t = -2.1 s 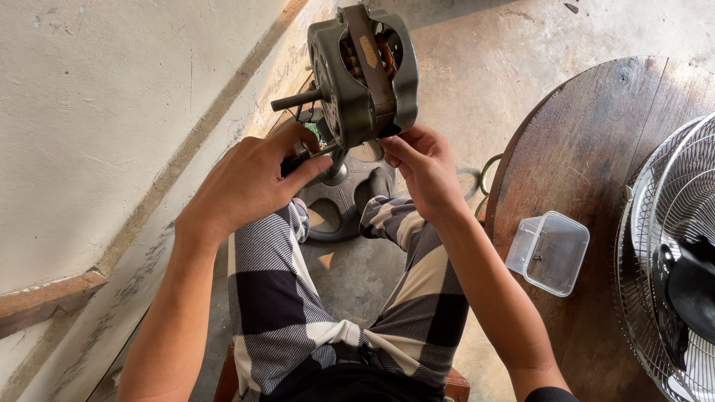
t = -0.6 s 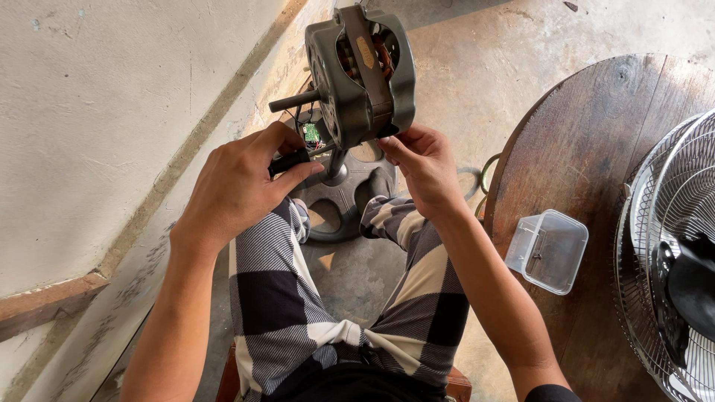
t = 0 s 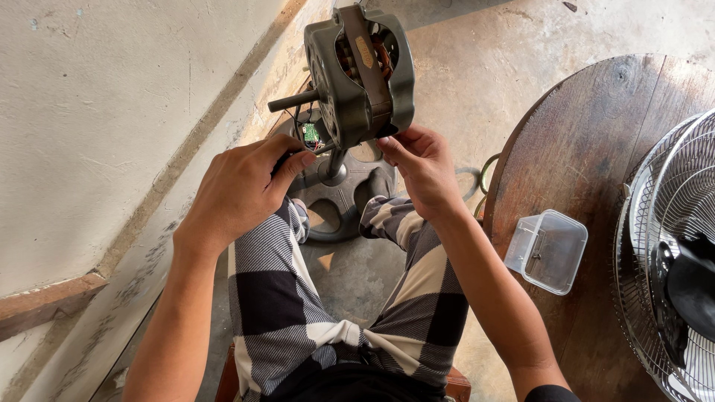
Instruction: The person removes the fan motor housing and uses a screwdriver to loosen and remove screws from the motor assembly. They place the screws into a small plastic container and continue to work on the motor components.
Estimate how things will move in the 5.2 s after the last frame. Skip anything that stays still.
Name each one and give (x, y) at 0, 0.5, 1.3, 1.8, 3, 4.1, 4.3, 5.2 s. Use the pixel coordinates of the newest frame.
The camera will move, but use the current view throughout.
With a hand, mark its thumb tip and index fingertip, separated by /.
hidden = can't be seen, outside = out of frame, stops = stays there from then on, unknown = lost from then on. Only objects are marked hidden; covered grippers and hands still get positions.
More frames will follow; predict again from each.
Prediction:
black-handled screwdriver: (295, 157) (298, 160) (298, 156) (297, 159) (297, 159) (317, 150) (316, 149) (298, 156)
left hand: (312, 161)/(301, 164) (316, 171)/(296, 148) (318, 172)/(303, 160) (318, 171)/(303, 158) (321, 169)/(304, 157) (312, 152)/(304, 155) (310, 152)/(302, 156) (321, 164)/(309, 153)

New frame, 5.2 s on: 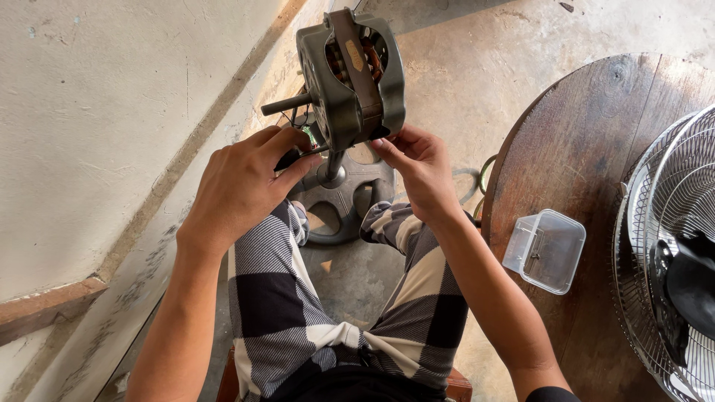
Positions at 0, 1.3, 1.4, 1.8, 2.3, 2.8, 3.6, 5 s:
black-handled screwdriver: (294, 156) (295, 157) (296, 159) (297, 156) (297, 158) (286, 169) (357, 218) (448, 320)
small metal nut: hidden hidden hidden hidden hidden hidden (416, 161) (475, 311)
left hand: (317, 164)/(305, 154) (317, 163)/(301, 148) (317, 163)/(301, 151) (316, 163)/(300, 153) (315, 163)/(300, 152) (302, 174)/(288, 167) (377, 220)/(372, 219) (472, 322)/(479, 314)
right hand: (378, 141)/(371, 132) (375, 141)/(370, 133) (376, 142)/(369, 133) (377, 140)/(369, 135) (378, 141)/(371, 139) (387, 140)/(380, 143) (428, 161)/(414, 163) (482, 322)/(477, 307)

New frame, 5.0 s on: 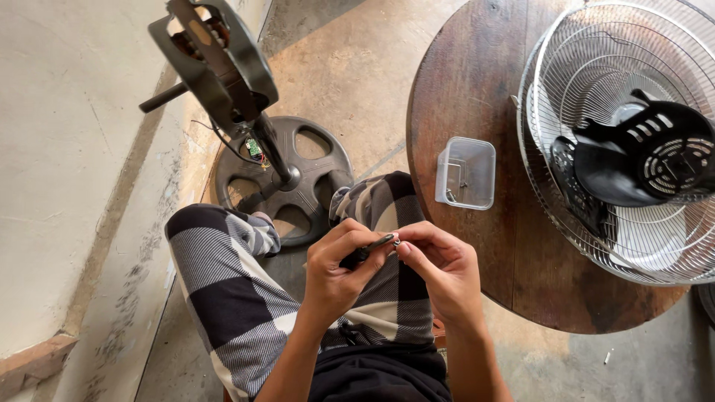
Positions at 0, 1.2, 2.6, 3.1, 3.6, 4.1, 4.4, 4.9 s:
black-handled screwdriver: (365, 251) (446, 225) (279, 219) (231, 196) (225, 175) (230, 174) (229, 174) (224, 178)
small metal nut: (397, 241) (467, 223) (446, 226) stops
left hand: (389, 248)/(389, 237) (460, 229)/(457, 205) (292, 214)/(291, 202) (251, 176)/(255, 178) (246, 150)/(243, 142) (249, 148)/(241, 135) (248, 148)/(241, 136) (239, 150)/(238, 143)
right hand: (403, 248)/(396, 237) (471, 230)/(476, 220) (337, 227)/(333, 207) (275, 162)/(271, 137) (273, 148)/(271, 123) (272, 142)/(268, 122) (272, 146)/(267, 124) (265, 138)/(264, 126)

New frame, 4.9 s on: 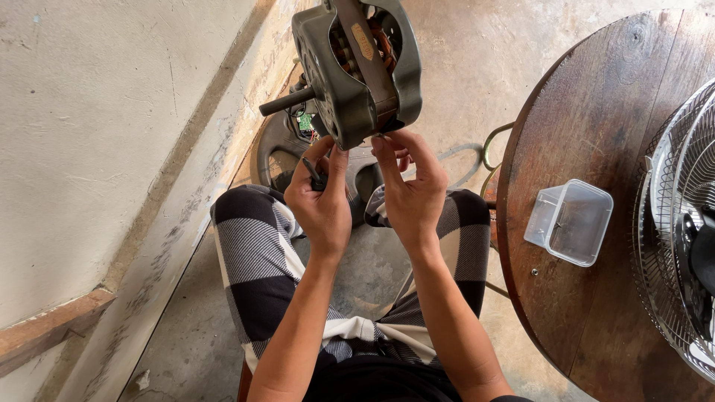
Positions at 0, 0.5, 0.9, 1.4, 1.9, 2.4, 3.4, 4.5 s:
black-handled screwdriver: (316, 176) (305, 180) (307, 212) (355, 280) (391, 332) (393, 354) (367, 316) (397, 356)
silver bolt: hidden hidden (348, 173) (399, 243) (430, 292) (432, 303) (432, 313) (447, 322)
left hand: (341, 149)/(338, 138) (330, 149)/(330, 139) (335, 183)/(334, 172) (390, 257)/(388, 243) (437, 310)/(431, 295) (438, 327)/(432, 311) (425, 315)/(421, 295) (449, 339)/(453, 326)
right hand: (375, 143)/(379, 129) (374, 150)/(378, 129) (382, 181)/(379, 165) (410, 251)/(407, 232) (431, 283)/(420, 277) (438, 297)/(427, 284) (442, 336)/(441, 314) (449, 307)/(441, 290)

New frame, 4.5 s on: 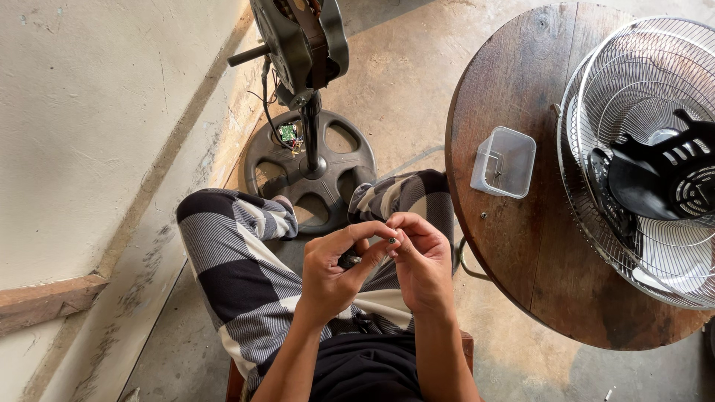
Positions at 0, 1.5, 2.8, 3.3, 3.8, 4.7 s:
black-handled screwdriver: (347, 261) (422, 248) (438, 225) (424, 247) (405, 271) (399, 281)
small metal nut: (484, 214) (484, 214) (487, 224) (476, 242) (461, 260) (453, 261)
silver bolt: (393, 240) (455, 237) (474, 216) (471, 235) (457, 255) (442, 258)
left hand: (391, 245)/(391, 229) (456, 242)/(453, 235) (469, 219)/(468, 211) (463, 238)/(462, 228) (450, 261)/(449, 248) (436, 264)/(436, 250)
right hand: (398, 234)/(392, 224) (477, 241)/(479, 233) (490, 226)/(498, 217) (479, 249)/(487, 235) (464, 267)/(471, 252) (456, 265)/(458, 253)

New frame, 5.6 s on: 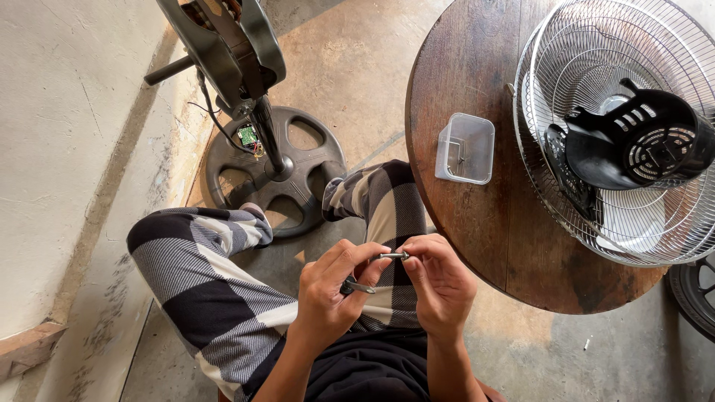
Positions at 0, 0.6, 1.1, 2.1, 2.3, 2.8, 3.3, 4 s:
black-handled screwdriver: (353, 286) (357, 295) (356, 301) (340, 294) (338, 293) (338, 291) (333, 291) (323, 292)
small metal nut: (404, 256) (399, 269) (396, 281) (387, 265) stops
silver bolt: (392, 256) (389, 270) (389, 282) (381, 267) (377, 265) stops
left hand: (386, 265)/(383, 250) (383, 279)/(379, 264) (384, 285)/(374, 285) (359, 284)/(373, 258) (359, 282)/(371, 254) (365, 276)/(370, 254) (365, 275)/(368, 254) (365, 276)/(362, 257)
right hand: (408, 260)/(409, 246) (399, 269)/(402, 258) (394, 282)/(401, 269) (395, 265)/(389, 263) (393, 261)/(383, 263) (388, 265)/(385, 256) (382, 269)/(383, 253) (388, 269)/(388, 253)

